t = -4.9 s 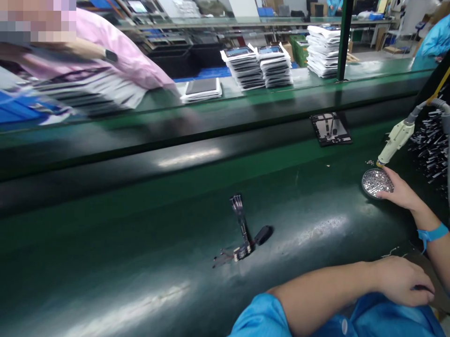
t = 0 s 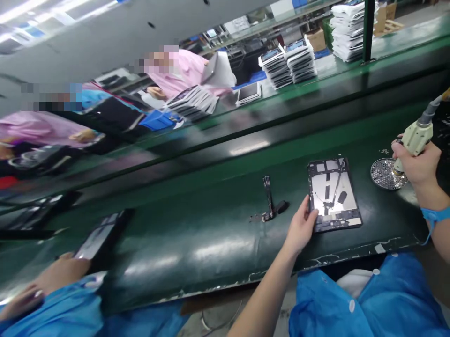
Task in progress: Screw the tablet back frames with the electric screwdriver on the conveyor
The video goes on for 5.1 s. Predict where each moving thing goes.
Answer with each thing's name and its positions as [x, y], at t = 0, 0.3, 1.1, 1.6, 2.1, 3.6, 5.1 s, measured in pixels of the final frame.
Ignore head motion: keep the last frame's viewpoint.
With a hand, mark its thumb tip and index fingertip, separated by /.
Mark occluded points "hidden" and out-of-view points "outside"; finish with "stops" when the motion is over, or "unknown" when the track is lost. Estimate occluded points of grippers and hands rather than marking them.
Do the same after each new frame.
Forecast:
pale green electric screwdriver: [415, 140] [408, 143] [369, 139] [369, 139] [369, 139] [359, 134] [329, 151]
black and silver tablet back frame: [334, 194] [341, 198] [343, 197] [342, 197] stops
left hand: [318, 208]/[309, 194] [338, 239]/[323, 207] [330, 238]/[333, 220] [330, 236]/[331, 219] [330, 236]/[331, 220] [318, 241]/[319, 227] [349, 192]/[351, 187]
right hand: [392, 144]/[398, 139] [396, 149]/[405, 136] [368, 227]/[367, 212] [381, 180]/[402, 159] [375, 192]/[383, 173] [391, 149]/[404, 131] [381, 136]/[386, 129]

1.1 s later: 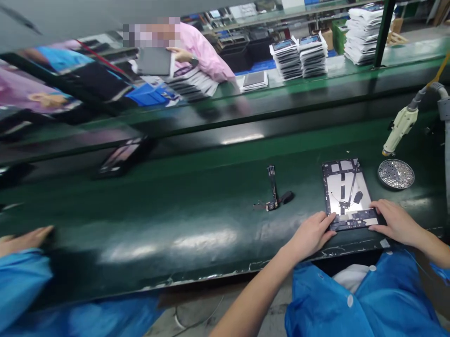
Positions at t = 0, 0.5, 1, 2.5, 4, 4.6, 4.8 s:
round metal screw tray: [396, 174] [394, 174] [390, 183] stops
pale green electric screwdriver: [401, 128] [401, 128] [401, 128] [394, 127] [365, 140] [358, 133] [357, 133]
left hand: [335, 233]/[337, 216] [335, 232]/[335, 216] [336, 231]/[336, 216] [325, 235]/[327, 221] [360, 188]/[361, 184] stops
right hand: [371, 226]/[371, 211] [386, 182]/[406, 164] [380, 192]/[387, 175] [402, 152]/[415, 137] [401, 136]/[406, 130] [395, 141]/[400, 134] [394, 141]/[399, 136]

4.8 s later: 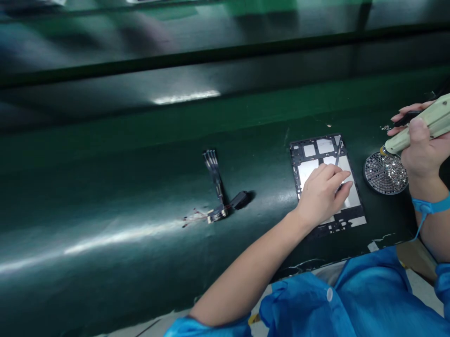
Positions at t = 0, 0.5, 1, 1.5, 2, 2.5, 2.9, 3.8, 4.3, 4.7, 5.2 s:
pale green electric screwdriver: [420, 126] [420, 130] [421, 128] [420, 128] [445, 120] outside outside [448, 112] [446, 112] [446, 112] [441, 112]
left hand: [350, 183]/[350, 177] [353, 181]/[353, 175] [353, 182]/[352, 176] [353, 182]/[353, 178] [373, 159]/[371, 156] [372, 152]/[364, 155] [372, 152]/[365, 157] [374, 157]/[366, 159] [374, 157]/[366, 160] [374, 156]/[363, 158] [369, 153]/[360, 155]
right hand: [409, 119]/[418, 109] [416, 120]/[423, 109] [411, 121]/[418, 109] [411, 121]/[417, 108] outside outside outside [445, 107]/outside [442, 108]/outside [448, 107]/outside [444, 108]/[449, 101]

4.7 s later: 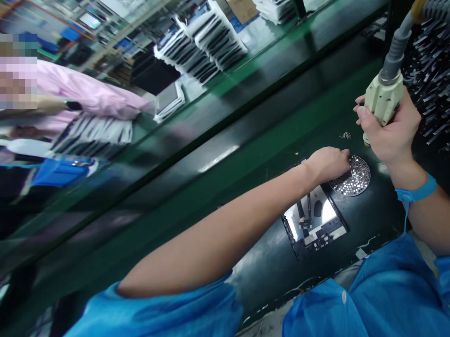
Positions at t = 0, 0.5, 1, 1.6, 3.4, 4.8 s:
pale green electric screwdriver: [382, 99] [380, 101] [380, 102] [376, 100] [325, 119] [325, 119]
left hand: [343, 162]/[337, 166] [338, 161]/[334, 164] [339, 159]/[334, 162] [333, 161]/[329, 166] [340, 176]/[338, 180] [335, 173]/[334, 178]
right hand: [358, 108]/[367, 94] [358, 109]/[365, 98] [358, 110]/[365, 100] [358, 110]/[364, 101] [347, 208]/[356, 167] [345, 198]/[353, 167]

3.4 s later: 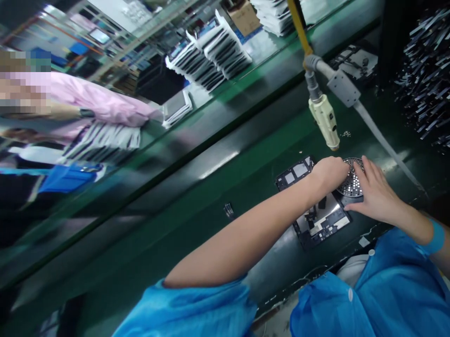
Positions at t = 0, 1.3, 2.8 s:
round metal screw tray: [351, 178] [348, 178] [342, 186]
left hand: [339, 171]/[338, 176] [335, 169]/[334, 174] [312, 317]/[314, 305]
right hand: [347, 202]/[354, 163] [345, 193]/[351, 164] [349, 193]/[357, 159]

